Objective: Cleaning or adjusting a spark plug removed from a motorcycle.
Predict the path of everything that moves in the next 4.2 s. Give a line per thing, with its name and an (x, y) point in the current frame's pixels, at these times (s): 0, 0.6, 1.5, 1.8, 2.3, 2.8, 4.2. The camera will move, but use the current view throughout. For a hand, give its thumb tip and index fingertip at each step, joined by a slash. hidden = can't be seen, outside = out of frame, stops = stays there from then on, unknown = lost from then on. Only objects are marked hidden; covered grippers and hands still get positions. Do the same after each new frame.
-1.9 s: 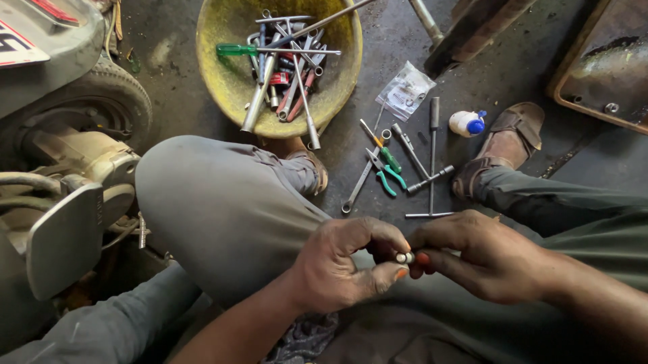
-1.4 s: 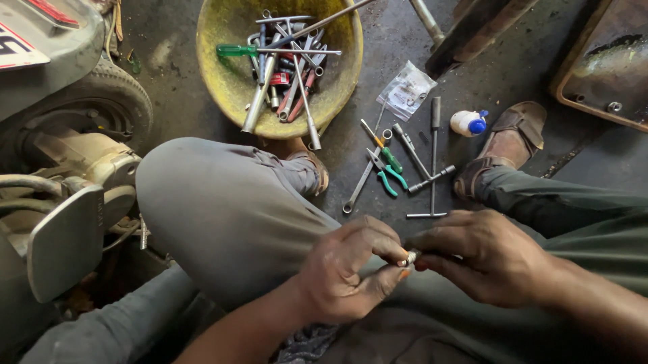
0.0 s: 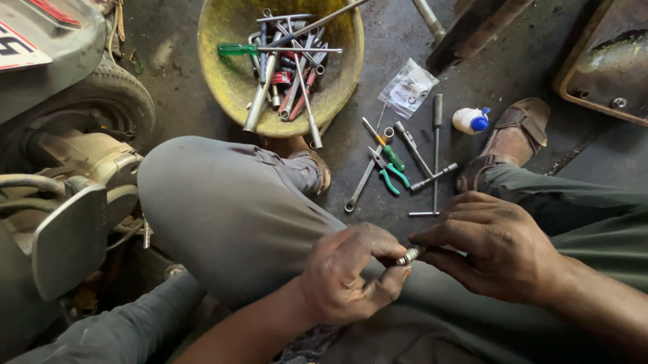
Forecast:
spark plug: (410, 255) (411, 250) (406, 236) (403, 224) (400, 227) (401, 239) (405, 241)
left hand: (407, 270)/(398, 250) (400, 267)/(393, 236) (398, 261)/(399, 234) (401, 247)/(396, 218) (398, 250)/(391, 225) (401, 253)/(394, 232) (399, 255)/(396, 233)
right hand: (422, 260)/(421, 238) (426, 261)/(425, 239) (423, 249)/(418, 215) (415, 233)/(425, 209) (417, 231)/(421, 208) (417, 241)/(412, 212) (419, 244)/(411, 223)

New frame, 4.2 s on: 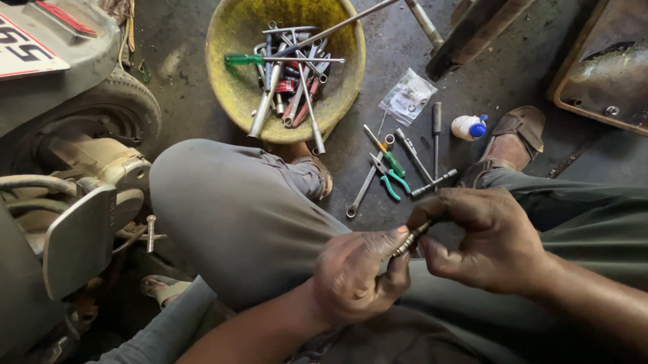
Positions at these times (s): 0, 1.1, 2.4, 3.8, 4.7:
spark plug: (411, 239) (408, 221) (398, 260) (387, 254) (393, 237)
left hand: (404, 253)/(402, 230) (398, 251)/(403, 233) (367, 251)/(381, 240) (367, 240)/(380, 233) (377, 230)/(381, 224)
right hand: (424, 243)/(417, 222) (419, 227)/(428, 209) (407, 287)/(420, 259) (399, 281)/(402, 262) (413, 252)/(420, 239)

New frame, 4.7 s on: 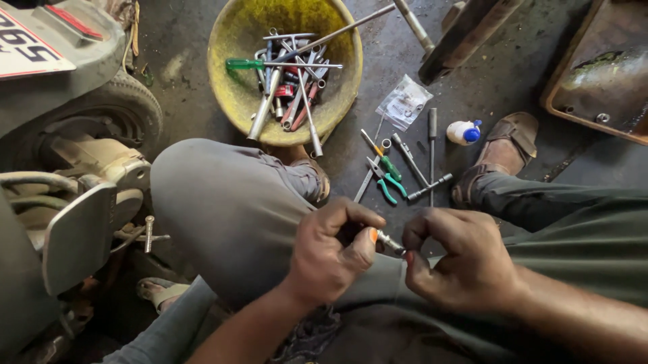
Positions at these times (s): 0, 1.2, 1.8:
spark plug: (391, 244) (397, 257) (397, 254)
left hand: (375, 237)/(380, 231) (392, 260)/(391, 249) (387, 258)/(389, 245)

